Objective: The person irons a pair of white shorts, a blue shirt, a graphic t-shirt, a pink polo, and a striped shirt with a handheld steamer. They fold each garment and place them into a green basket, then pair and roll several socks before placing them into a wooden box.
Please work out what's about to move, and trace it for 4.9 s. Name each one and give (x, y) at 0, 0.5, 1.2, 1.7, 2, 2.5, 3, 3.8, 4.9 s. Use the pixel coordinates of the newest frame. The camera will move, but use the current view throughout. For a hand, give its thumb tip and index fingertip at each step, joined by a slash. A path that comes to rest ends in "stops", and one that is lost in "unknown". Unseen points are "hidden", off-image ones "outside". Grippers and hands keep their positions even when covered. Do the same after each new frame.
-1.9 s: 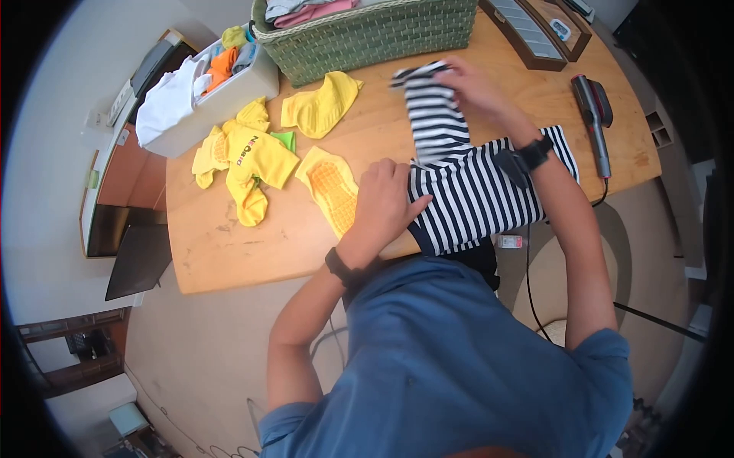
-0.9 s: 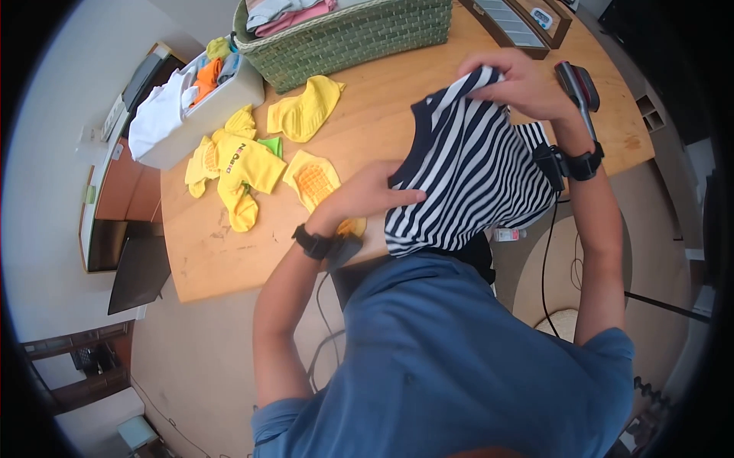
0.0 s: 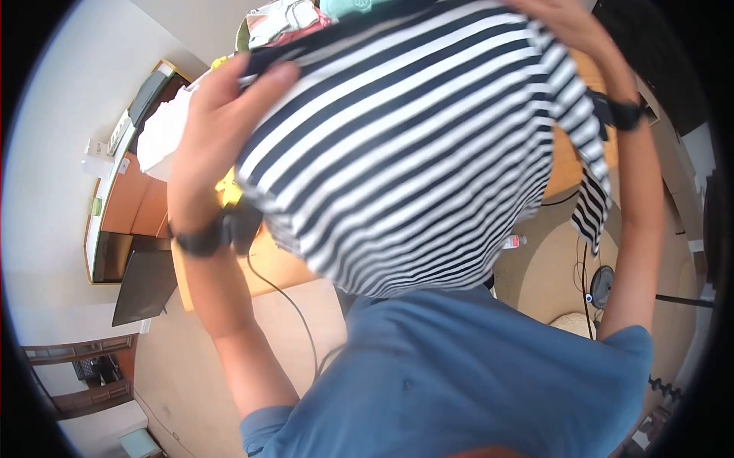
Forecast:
navy and white striped shirt: (413, 160) (426, 169) (433, 172) (435, 176) (437, 174) (440, 172) (439, 172) (440, 171) (434, 170)
gray and pink handheld steamer: (563, 89) (563, 89) (563, 89) (563, 89) (563, 89) (565, 94) (575, 91) (588, 121) (532, 230)
left hand: (293, 74)/(290, 69) (328, 125)/(324, 111) (415, 147)/(414, 123) (473, 145)/(478, 127) (475, 143)/(474, 127) (470, 136)/(465, 107) (470, 136)/(458, 102) (468, 129)/(455, 96) (413, 117)/(418, 102)
right hand: outside (512, 121)/(519, 112) (533, 125)/(541, 128) (543, 109)/(542, 103) (560, 119)/(557, 104) (572, 131)/(578, 127) (583, 131)/(583, 138) (589, 152)/(586, 151) (578, 238)/(567, 226)

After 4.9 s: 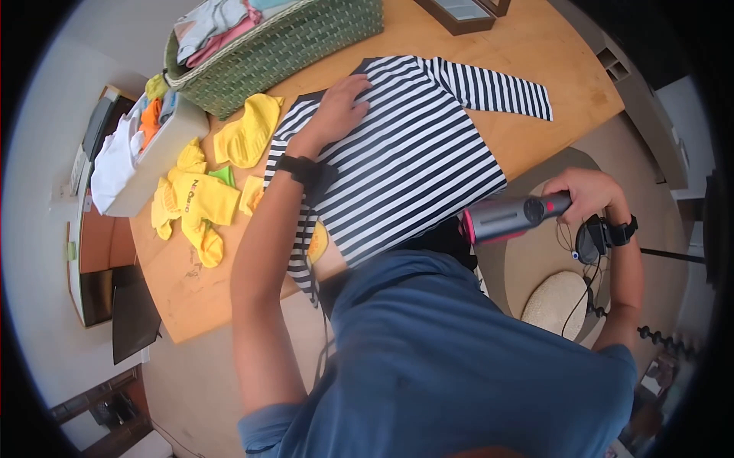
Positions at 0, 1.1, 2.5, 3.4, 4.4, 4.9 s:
navy and white striped shirt: (396, 160) (382, 156) (433, 157) (320, 216) (372, 177) (376, 172)
gray and pink handheld steamer: (513, 216) (429, 199) (536, 50) stops
left hand: (365, 105)/(369, 87) (289, 136)/(289, 124) (295, 182)/(293, 173) (152, 204)/(128, 157) (282, 118)/(279, 104) (289, 115)/(289, 104)
right hand: (564, 221)/(551, 208) (498, 213)/(484, 195) (426, 116)/(402, 87) (618, 66)/(593, 19) (489, 89)/(482, 81) (525, 71)/(519, 69)

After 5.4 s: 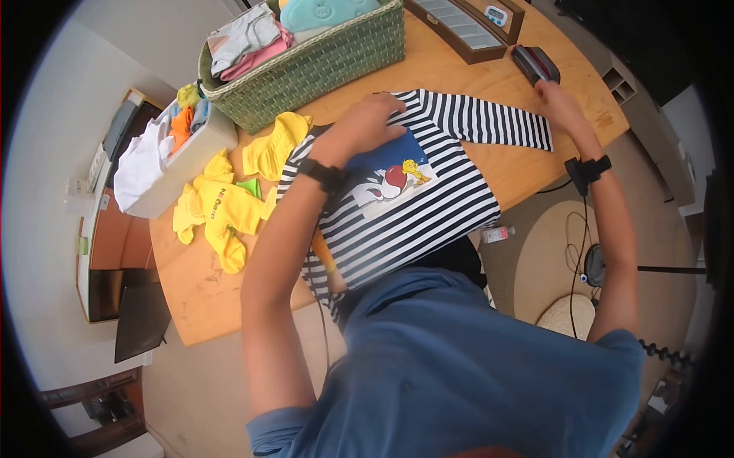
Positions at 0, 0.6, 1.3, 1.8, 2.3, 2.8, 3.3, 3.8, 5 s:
navy and white striped shirt: (396, 192) (396, 191) (400, 191) (398, 192) (397, 192) (395, 199) (388, 195) (383, 196) (395, 214)
gray and pink handheld steamer: (537, 69) (531, 74) (550, 125) (452, 99) (509, 228) (387, 155) (385, 275) (403, 133) (539, 80)
left hand: (400, 129)/(402, 108) (406, 140)/(399, 111) (406, 139)/(397, 110) (372, 119)/(385, 99) (375, 119)/(388, 102) (325, 133)/(332, 123) (302, 163)/(306, 156) (282, 216)/(274, 215) (330, 162)/(336, 144)
right hand: (548, 103)/(543, 90) (555, 129)/(552, 119) (554, 172)/(555, 164) (508, 140)/(502, 130) (565, 234)/(549, 224) (461, 196)/(444, 183) (462, 273)/(446, 265) (467, 189)/(453, 169) (364, 196)/(347, 176)

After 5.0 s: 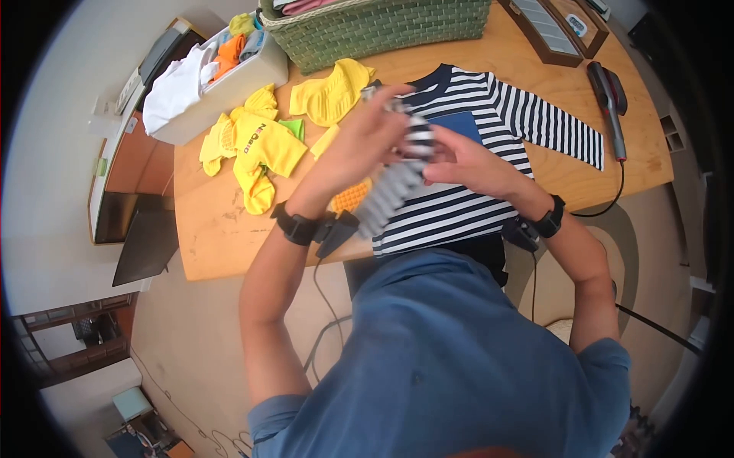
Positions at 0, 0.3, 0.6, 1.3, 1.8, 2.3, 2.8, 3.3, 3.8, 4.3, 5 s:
navy and white striped shirt: (453, 189) (462, 170) (478, 169) (484, 167) (477, 164) (481, 165) (465, 160) (460, 156) (466, 159) (460, 162) (457, 170)
left hand: (399, 117)/(408, 100) (418, 99)/(430, 77) (434, 127)/(432, 102) (433, 93)/(430, 96) (426, 96)/(415, 99) (437, 100)/(426, 91) (393, 100)/(383, 94) (376, 106)/(364, 98) (376, 113)/(362, 93) (372, 106)/(362, 107) (358, 86)/(355, 74)
right hand: (427, 162)/(410, 137) (467, 159)/(454, 138) (482, 138)/(474, 132) (535, 144)/(521, 120) (582, 129)/(573, 137) (511, 181)/(505, 169) (501, 187)/(503, 176) (546, 182)/(535, 155) (551, 186)/(548, 176) (543, 205)/(540, 191) (571, 132)/(573, 108)

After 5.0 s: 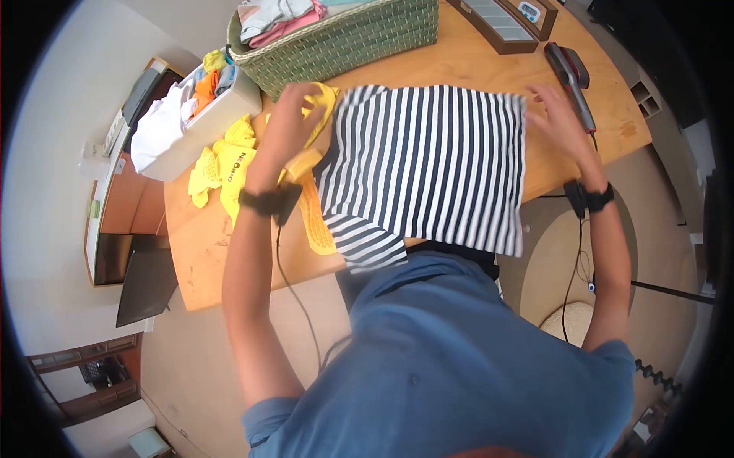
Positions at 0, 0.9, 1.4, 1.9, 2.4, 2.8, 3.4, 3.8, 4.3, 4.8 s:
navy and white striped shirt: (424, 169) (427, 164) (434, 161) (448, 129) (452, 129) (448, 34) outside (426, 88) (420, 162) (417, 171)
left hand: (322, 106)/(318, 95) (339, 170)/(342, 168) (346, 114)/(352, 113) (375, 115)/(352, 103) (383, 120)/(387, 103) (240, 11)/outside outside (294, 155)/(270, 127) (341, 203)/(332, 171) (327, 160)/(318, 148)
right hand: (531, 114)/(530, 90) (515, 217)/(490, 207) (537, 142)/(528, 131) (519, 109)/(509, 105) (534, 98)/(523, 90) unknown

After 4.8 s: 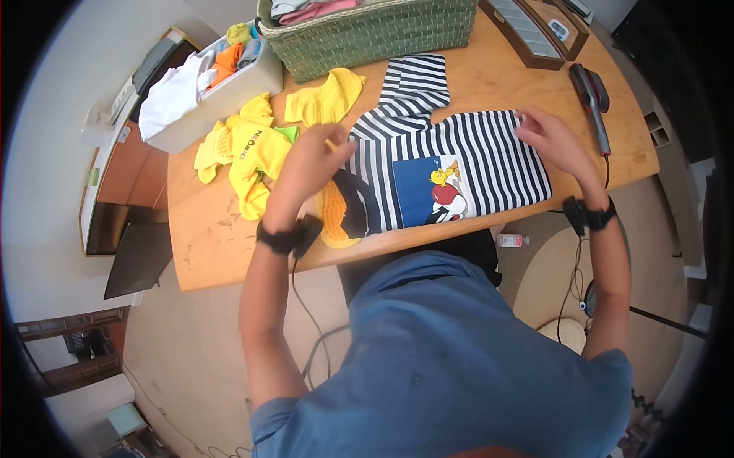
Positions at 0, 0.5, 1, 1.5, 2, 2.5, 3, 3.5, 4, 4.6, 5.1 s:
navy and white striped shirt: (442, 172) (435, 174) (436, 171) (456, 173) (452, 170) (466, 180) (456, 178) (457, 179) (448, 173) (428, 159) (496, 161)
left hand: (352, 149)/(342, 135) (374, 137)/(362, 130) (388, 115)/(376, 113) (431, 146)/(439, 143) (391, 115)/(373, 109) (457, 161)/(474, 153) (411, 182)/(405, 156) (394, 176)/(391, 163) (376, 176)/(372, 155) (356, 140)/(354, 118) (465, 108)/(458, 106)
right hand: (520, 131)/(519, 118) (427, 77)/(426, 60) (434, 65)/(437, 56) (489, 76)/(479, 60) (519, 147)/(513, 125) (468, 118)/(465, 104) (496, 138)/(489, 114) (510, 172)/(488, 135) (498, 166)/(497, 154) (510, 143)/(496, 118) (529, 155)/(517, 144)

